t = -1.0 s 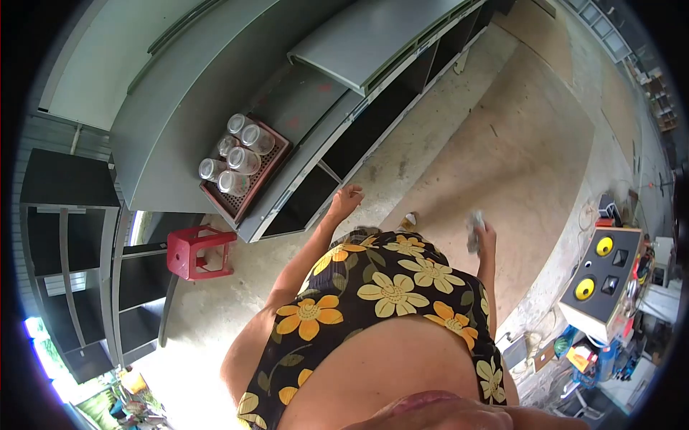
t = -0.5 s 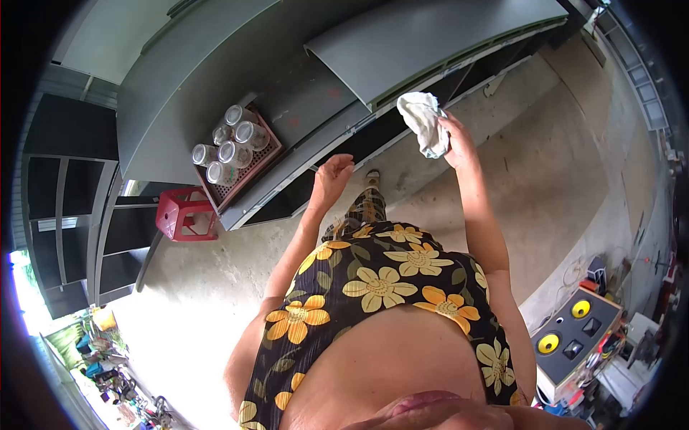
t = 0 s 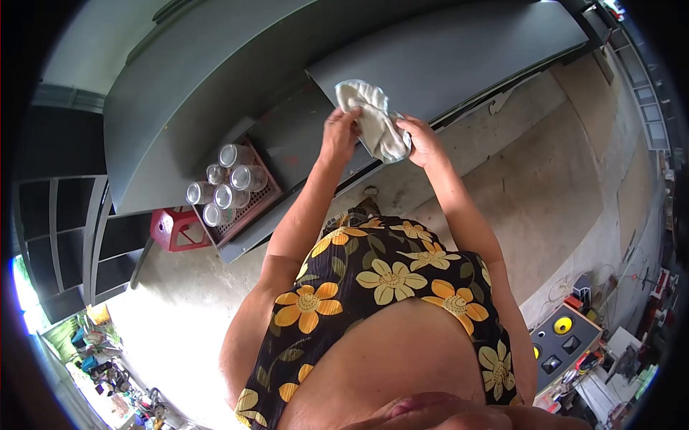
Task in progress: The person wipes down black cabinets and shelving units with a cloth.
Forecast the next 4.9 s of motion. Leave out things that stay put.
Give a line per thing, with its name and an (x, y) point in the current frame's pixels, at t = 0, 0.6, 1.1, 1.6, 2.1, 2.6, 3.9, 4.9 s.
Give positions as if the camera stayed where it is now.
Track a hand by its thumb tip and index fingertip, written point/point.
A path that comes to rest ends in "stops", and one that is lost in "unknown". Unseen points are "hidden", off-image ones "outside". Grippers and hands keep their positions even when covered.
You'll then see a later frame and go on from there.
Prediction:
white cleaning cloth: (375, 121) (360, 93) (361, 92) (416, 112) (457, 148) (227, 13) outside (524, 95)
left hand: (357, 110)/(363, 104) (345, 109)/(347, 91) (349, 111)/(360, 97) (397, 130)/(406, 112) (432, 141)/(435, 130) (235, 19)/(233, 16) outside (513, 85)/(517, 85)
right hand: (398, 120)/(387, 113) (415, 81)/(383, 93) (497, 166)/(474, 163) (512, 216)/(496, 213) (495, 259)/(483, 262) (492, 240)/(490, 242) (499, 211)/(495, 213) (482, 245)/(478, 245)

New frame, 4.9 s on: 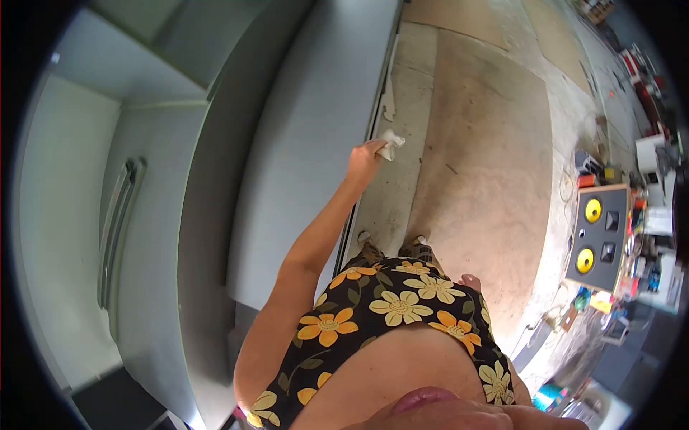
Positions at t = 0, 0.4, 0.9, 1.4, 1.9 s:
white cleaning cloth: (390, 144) (300, 136) (394, 84) (348, 75) (374, 12)
left hand: (372, 148)/(376, 141) (304, 145)/(304, 136) (388, 95)/(388, 84) (356, 85)/(353, 78) (380, 17)/(379, 14)
right hand: (463, 274)/(461, 274) (464, 271)/(462, 272) (498, 219)/(495, 220) (500, 220)/(498, 222) (515, 130)/(512, 133)

